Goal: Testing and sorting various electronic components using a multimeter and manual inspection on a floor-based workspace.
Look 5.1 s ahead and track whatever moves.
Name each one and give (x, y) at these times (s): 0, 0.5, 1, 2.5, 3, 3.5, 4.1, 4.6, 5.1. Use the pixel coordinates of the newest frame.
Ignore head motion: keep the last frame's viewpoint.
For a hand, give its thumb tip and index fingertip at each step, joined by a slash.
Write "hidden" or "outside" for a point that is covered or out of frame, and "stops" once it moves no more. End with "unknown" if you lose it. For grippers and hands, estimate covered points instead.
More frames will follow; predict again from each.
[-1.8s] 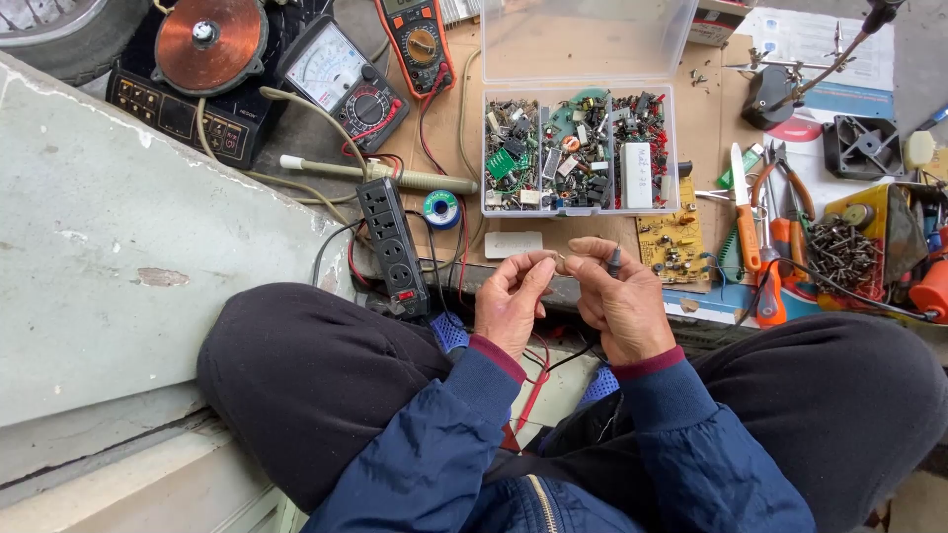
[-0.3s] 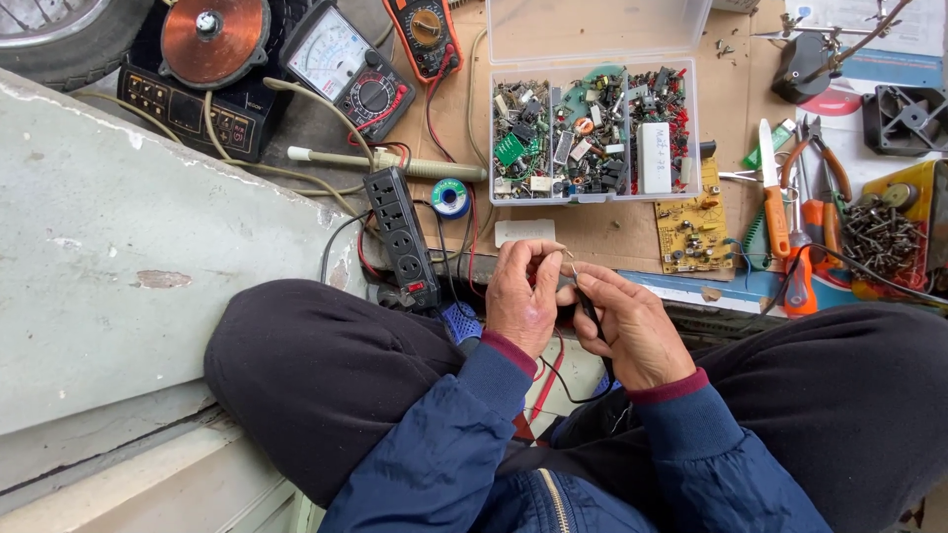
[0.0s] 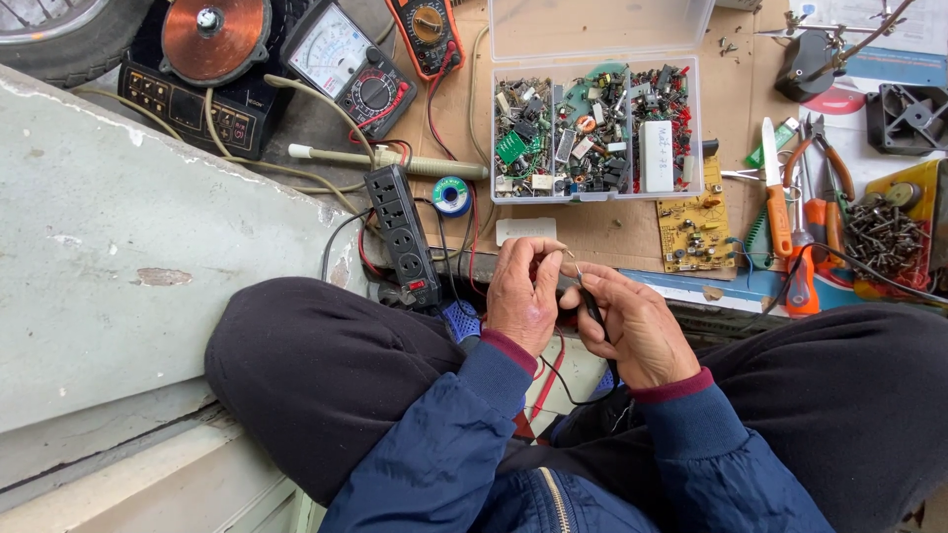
black multimeter probe: (591, 308) (593, 311) (593, 312) (594, 331) (593, 330) (592, 328) (594, 328) (593, 329) (596, 319)
small resistor with wire leads: (564, 249) (566, 250) (567, 252) (570, 276) (569, 274) (569, 270) (571, 270) (570, 270) (568, 256)
left hand: (560, 254)/(559, 252) (561, 255)/(563, 252) (562, 257)/(564, 255) (561, 284)/(565, 281) (560, 280)/(564, 279) (562, 278)/(565, 279) (561, 279)/(565, 279) (561, 278)/(565, 279) (562, 260)/(565, 259)
right hand: (592, 277)/(570, 262) (592, 279)/(571, 270) (591, 281)/(575, 273) (593, 300)/(572, 292) (592, 299)/(572, 290) (593, 299)/(576, 293) (592, 298)/(576, 290) (592, 298)/(577, 291) (589, 281)/(577, 267)

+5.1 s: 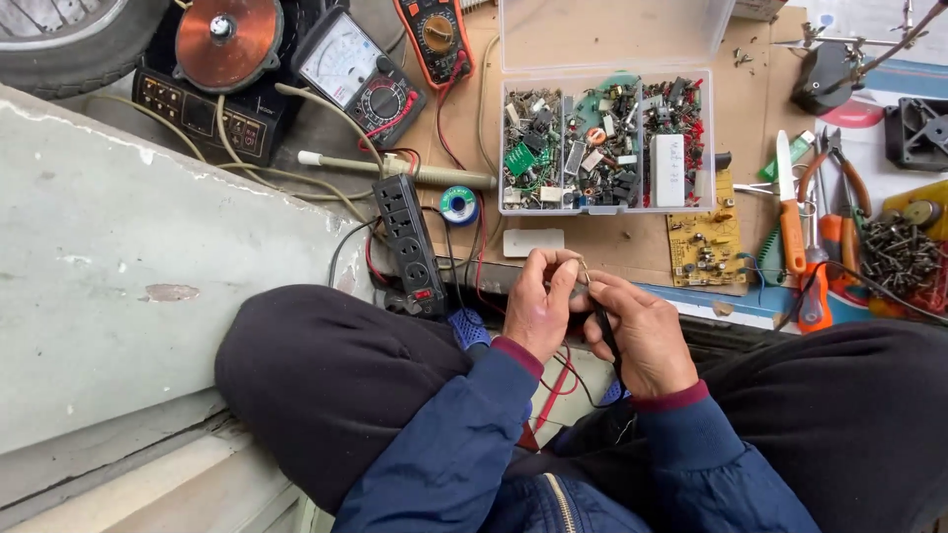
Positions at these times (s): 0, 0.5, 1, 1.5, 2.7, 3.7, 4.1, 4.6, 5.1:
black multimeter probe: (604, 326) (607, 331) (605, 332) (573, 192) hidden hidden (646, 339) (643, 346) (640, 349)
small resistor with wire leads: (578, 261) (578, 260) (576, 264) (477, 206) (448, 216) (516, 202) (611, 266) (611, 276) (611, 277)
orange digital multimeter's rotary dial: (437, 31) (437, 31) (437, 31) (437, 31) (452, 68) (449, 42) stops
left hand: (572, 264)/(575, 263) (571, 265)/(574, 262) (570, 268)/(572, 268) (475, 221)/(478, 208) (443, 231)/(445, 223) (511, 217)/(519, 208) (599, 277)/(609, 270) (601, 276)/(606, 273) (600, 279)/(604, 277)
right hand: (598, 287)/(586, 272) (599, 287)/(589, 271) (598, 291)/(588, 274) (563, 192)/(554, 190) (456, 75)/(464, 70) (582, 93)/(562, 72) (642, 304)/(610, 285) (637, 306)/(622, 294) (630, 303)/(614, 296)

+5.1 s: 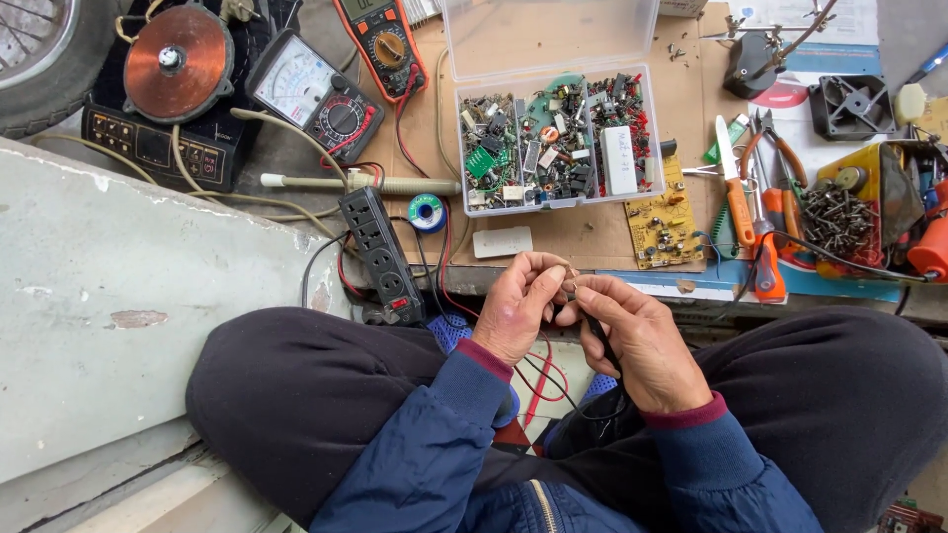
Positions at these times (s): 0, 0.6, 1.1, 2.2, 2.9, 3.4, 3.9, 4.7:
small resistor with wire leads: (567, 268) (570, 270) (571, 270) (569, 271) (566, 280) (563, 290) stops
left hand: (557, 271)/(561, 269) (561, 272)/(567, 269) (561, 273)/(567, 270) (559, 273)/(565, 269) (555, 287)/(560, 286) (554, 296)/(560, 295) stops
right hand: (584, 289)/(569, 284) (587, 290)/(572, 284) (588, 289)/(572, 285) (586, 289)/(575, 286) (585, 302)/(566, 301) (586, 310)/(570, 305) stops

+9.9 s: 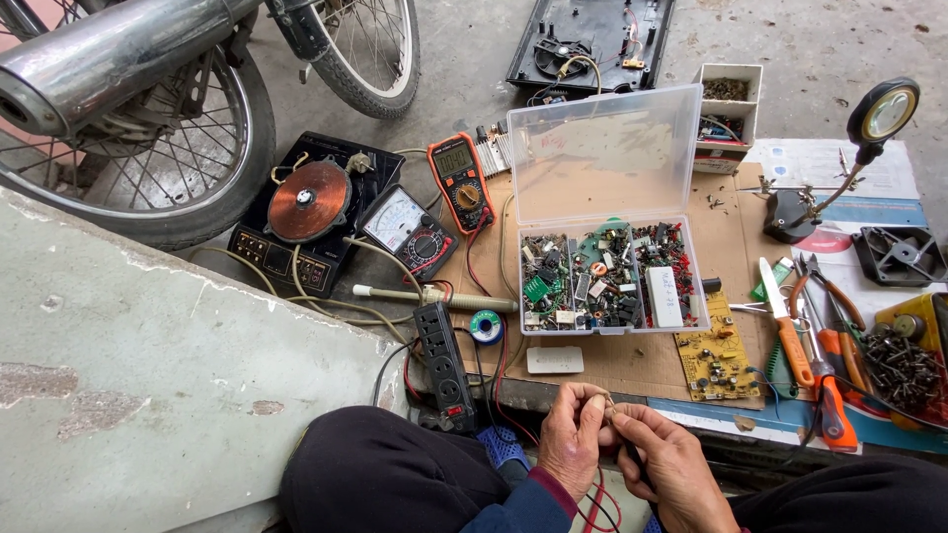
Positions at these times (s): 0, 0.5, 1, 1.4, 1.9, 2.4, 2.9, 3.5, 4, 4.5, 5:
black multimeter probe: (634, 455) (633, 455) (633, 455) (633, 445) (636, 447) (633, 444) (647, 396) (629, 414) (614, 429) (614, 419) (606, 422)
red multimeter probe: hidden hidden hidden hidden hidden hidden hidden (579, 446) (591, 416) (587, 406) (610, 406)
small resistor with wire leads: (607, 395) (606, 396) (604, 395) (603, 387) (603, 388) (603, 386) (574, 376) (579, 369) hidden hidden hidden
left hand: (598, 402)/(601, 399) (596, 403)/(601, 401) (595, 401)/(599, 395) (595, 397)/(600, 392) (596, 396)/(601, 390) (594, 392)/(599, 387) (571, 384)/(577, 379) (587, 371)/(584, 374) (562, 360)/(586, 355) (568, 362)/(596, 360) (582, 361)/(608, 363)
right hand: (623, 419)/(607, 417) (623, 419)/(606, 416) (622, 415)/(607, 412) (622, 408)/(608, 407) (622, 408)/(612, 407) (620, 404)/(612, 406) (644, 368)/(638, 365) (658, 363)/(652, 363) (616, 400)/(608, 409) (589, 423)/(597, 404) (589, 422)/(591, 407)

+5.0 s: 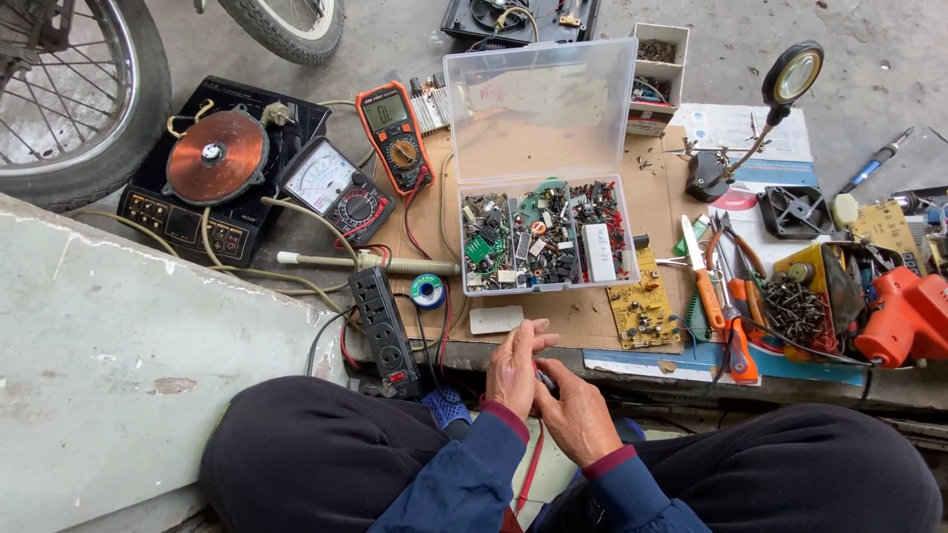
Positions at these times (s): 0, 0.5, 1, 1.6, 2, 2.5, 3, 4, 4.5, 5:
black multimeter probe: (547, 382) (584, 370) (583, 357) (581, 343) (530, 387) (626, 353) (627, 315) (611, 280) (603, 281) (604, 284)
red multimeter probe: (551, 366) (573, 364) (582, 370) (572, 333) (514, 369) (596, 400) (620, 295) (596, 265) (590, 269) (590, 271)
left hand: (524, 324)/(549, 325) (520, 303)/(520, 305) (510, 101)/(490, 81) (501, 179)/(501, 162) (503, 330)/(523, 335) (580, 433)/(592, 422) (579, 342)/(583, 353) (506, 234)/(505, 213) (527, 242)/(503, 214) (532, 239)/(499, 220)
right hand: (531, 383)/(533, 368) (567, 357)/(553, 372) (584, 352)/(572, 353) (564, 336)/(558, 326) (509, 374)/(500, 393) (621, 344)/(594, 358) (617, 289)/(595, 289) (595, 270)/(577, 273) (587, 273)/(568, 274) (587, 275)/(569, 277)

